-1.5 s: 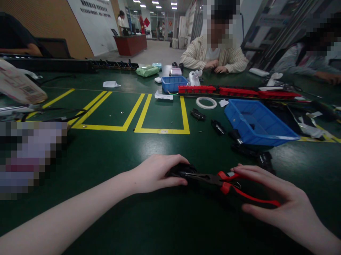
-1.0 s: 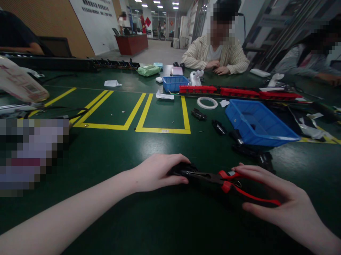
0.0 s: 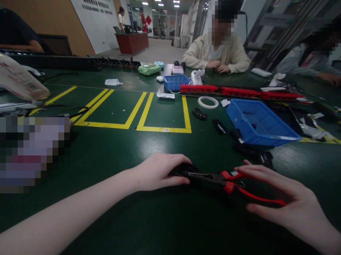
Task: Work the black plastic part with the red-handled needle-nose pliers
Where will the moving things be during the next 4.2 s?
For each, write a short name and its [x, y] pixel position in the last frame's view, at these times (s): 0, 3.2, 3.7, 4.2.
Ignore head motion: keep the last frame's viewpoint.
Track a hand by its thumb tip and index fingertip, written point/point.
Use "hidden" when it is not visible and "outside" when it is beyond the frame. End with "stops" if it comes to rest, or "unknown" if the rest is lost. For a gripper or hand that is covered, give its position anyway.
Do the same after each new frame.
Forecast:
black plastic part: [184, 171] [184, 167] stops
left hand: [187, 183]/[192, 168] [186, 176]/[190, 171] [185, 176]/[193, 157] [185, 177]/[192, 159]

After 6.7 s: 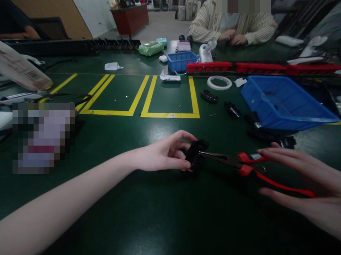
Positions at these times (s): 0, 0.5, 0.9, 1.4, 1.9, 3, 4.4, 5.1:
red-handled needle-nose pliers: [245, 164] [240, 167] [242, 167] [238, 171] [236, 168] [222, 133] [221, 142] [218, 143]
black plastic part: [196, 154] [193, 160] [194, 159] [194, 161] [195, 161] [189, 147] [193, 157] [189, 160]
left hand: [190, 166]/[200, 141] [189, 182]/[202, 143] [191, 182]/[202, 143] [191, 183]/[204, 146] [193, 183]/[205, 145] [192, 170]/[195, 133] [198, 179]/[202, 139] [197, 180]/[199, 146]
right hand: [259, 185]/[260, 154] [259, 187]/[259, 159] [259, 188]/[259, 158] [252, 190]/[245, 160] [246, 184]/[241, 156] [209, 137]/[214, 128] [223, 134]/[217, 140] [217, 137]/[216, 141]

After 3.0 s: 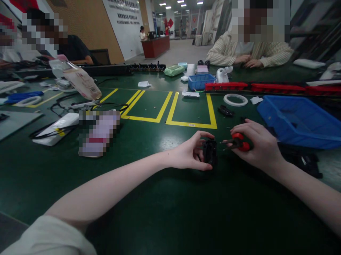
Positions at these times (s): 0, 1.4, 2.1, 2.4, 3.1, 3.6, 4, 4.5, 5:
red-handled needle-nose pliers: [239, 142] [238, 150] [235, 151] stops
black plastic part: [209, 152] [212, 160] [209, 163] stops
left hand: [212, 170]/[215, 140] [218, 178]/[221, 146] [217, 180]/[218, 152] [199, 157]/[197, 127] [154, 114]/[138, 96] [152, 110]/[138, 99] [215, 175]/[201, 138] [215, 177]/[210, 144] [215, 178]/[212, 148]
right hand: [227, 145]/[232, 138] [240, 143]/[235, 148] [234, 146]/[233, 150] [232, 146]/[232, 151] [232, 146]/[232, 151] [232, 146]/[233, 151] [232, 146]/[233, 151] stops

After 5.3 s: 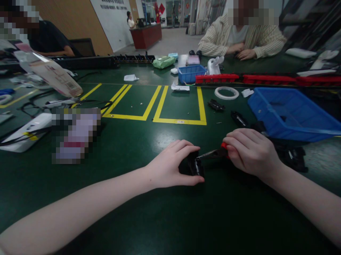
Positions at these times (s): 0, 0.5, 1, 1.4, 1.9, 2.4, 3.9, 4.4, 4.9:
red-handled needle-nose pliers: [225, 149] [227, 149] [225, 152] [225, 153] [225, 152] [223, 156] [222, 155] stops
left hand: [202, 182]/[203, 151] [203, 185]/[202, 155] [202, 185]/[200, 156] [201, 185]/[206, 151] [200, 184]/[207, 152] [200, 191]/[208, 156] [195, 178]/[204, 154] [195, 174]/[199, 155] [196, 173]/[200, 155]
right hand: [227, 145]/[222, 145] [229, 143]/[224, 145] [228, 145]/[224, 149] [227, 145]/[223, 150] [226, 146]/[224, 150] [224, 149]/[222, 152] stops

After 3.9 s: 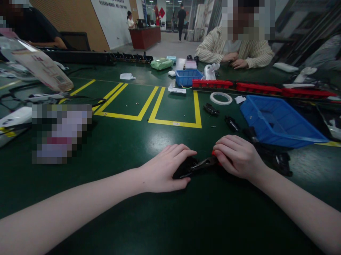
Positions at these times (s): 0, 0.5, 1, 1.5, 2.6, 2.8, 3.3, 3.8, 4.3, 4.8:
left hand: [189, 181]/[198, 157] [189, 177]/[194, 158] [190, 176]/[194, 157] [191, 177]/[183, 163] [192, 180]/[181, 163] [192, 179]/[182, 162] [191, 178]/[180, 165] stops

